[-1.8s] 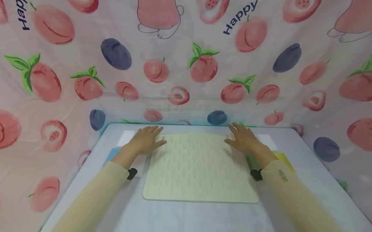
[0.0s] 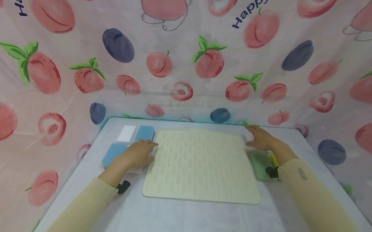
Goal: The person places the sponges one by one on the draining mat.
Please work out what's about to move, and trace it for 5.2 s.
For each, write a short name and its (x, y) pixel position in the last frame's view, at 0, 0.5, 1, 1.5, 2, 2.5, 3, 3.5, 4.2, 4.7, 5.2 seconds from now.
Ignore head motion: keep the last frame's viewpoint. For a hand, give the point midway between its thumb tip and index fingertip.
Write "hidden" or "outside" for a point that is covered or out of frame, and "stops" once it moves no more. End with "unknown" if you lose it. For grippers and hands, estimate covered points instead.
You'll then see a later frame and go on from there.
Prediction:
white sponge: (251, 138) (251, 138) (253, 139) (253, 140) (252, 139) (252, 138) (250, 137) (247, 137) (242, 138) (238, 139) (234, 139)
right hand: (246, 134) (248, 140) (248, 141) (248, 142) (248, 141) (248, 139) (246, 139) (242, 137) (237, 139) (233, 139) (229, 140)

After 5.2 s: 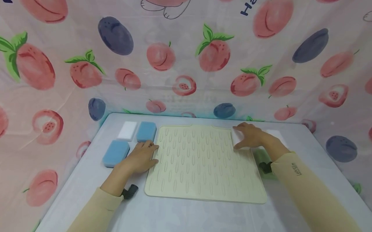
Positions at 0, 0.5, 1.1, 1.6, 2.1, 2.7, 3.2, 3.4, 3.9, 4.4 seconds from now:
right hand: (234, 137) (232, 138) (230, 138) (230, 139) (231, 138) (236, 140) (241, 144) (243, 146) (249, 150) (254, 156)

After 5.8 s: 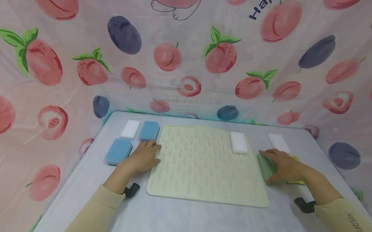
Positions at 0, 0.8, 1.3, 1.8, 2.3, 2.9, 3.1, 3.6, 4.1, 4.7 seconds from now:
green sponge: (269, 168) (268, 166) (266, 161) (263, 157) (258, 153) (252, 149) (250, 148) (246, 145) (242, 142) (236, 137)
right hand: (262, 167) (261, 164) (259, 160) (255, 156) (251, 152) (245, 147) (243, 146) (239, 143) (235, 140) (229, 136)

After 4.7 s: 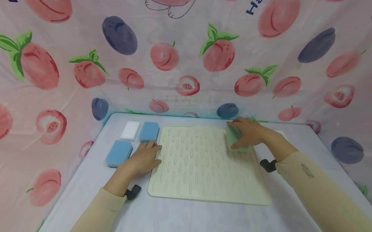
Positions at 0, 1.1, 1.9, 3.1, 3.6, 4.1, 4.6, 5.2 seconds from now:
green sponge: (235, 137) (223, 136) (221, 138) stops
right hand: (229, 135) (218, 133) (214, 135) (214, 136) (215, 135) (223, 134) (232, 134) (241, 139)

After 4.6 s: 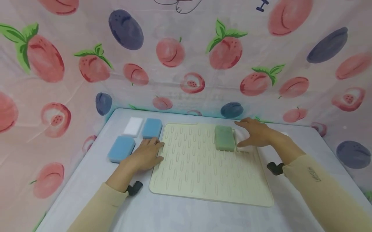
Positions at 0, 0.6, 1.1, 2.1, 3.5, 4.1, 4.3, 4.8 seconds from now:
yellow sponge: (306, 165) (306, 165) (306, 165) (306, 165) (306, 165) (294, 169) stops
right hand: (236, 134) (245, 139) (254, 145) (267, 153) (286, 164) (289, 167) stops

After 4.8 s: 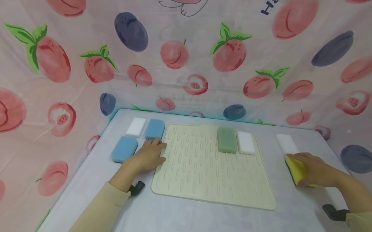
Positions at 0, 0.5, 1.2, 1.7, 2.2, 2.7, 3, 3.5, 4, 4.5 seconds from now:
yellow sponge: (300, 171) (299, 171) (298, 169) (296, 169) (292, 169) (287, 169) (283, 169) (275, 168) (268, 169) (261, 169)
right hand: (291, 169) (290, 169) (290, 168) (288, 168) (283, 168) (277, 168) (273, 168) (265, 168) (257, 169) (251, 169)

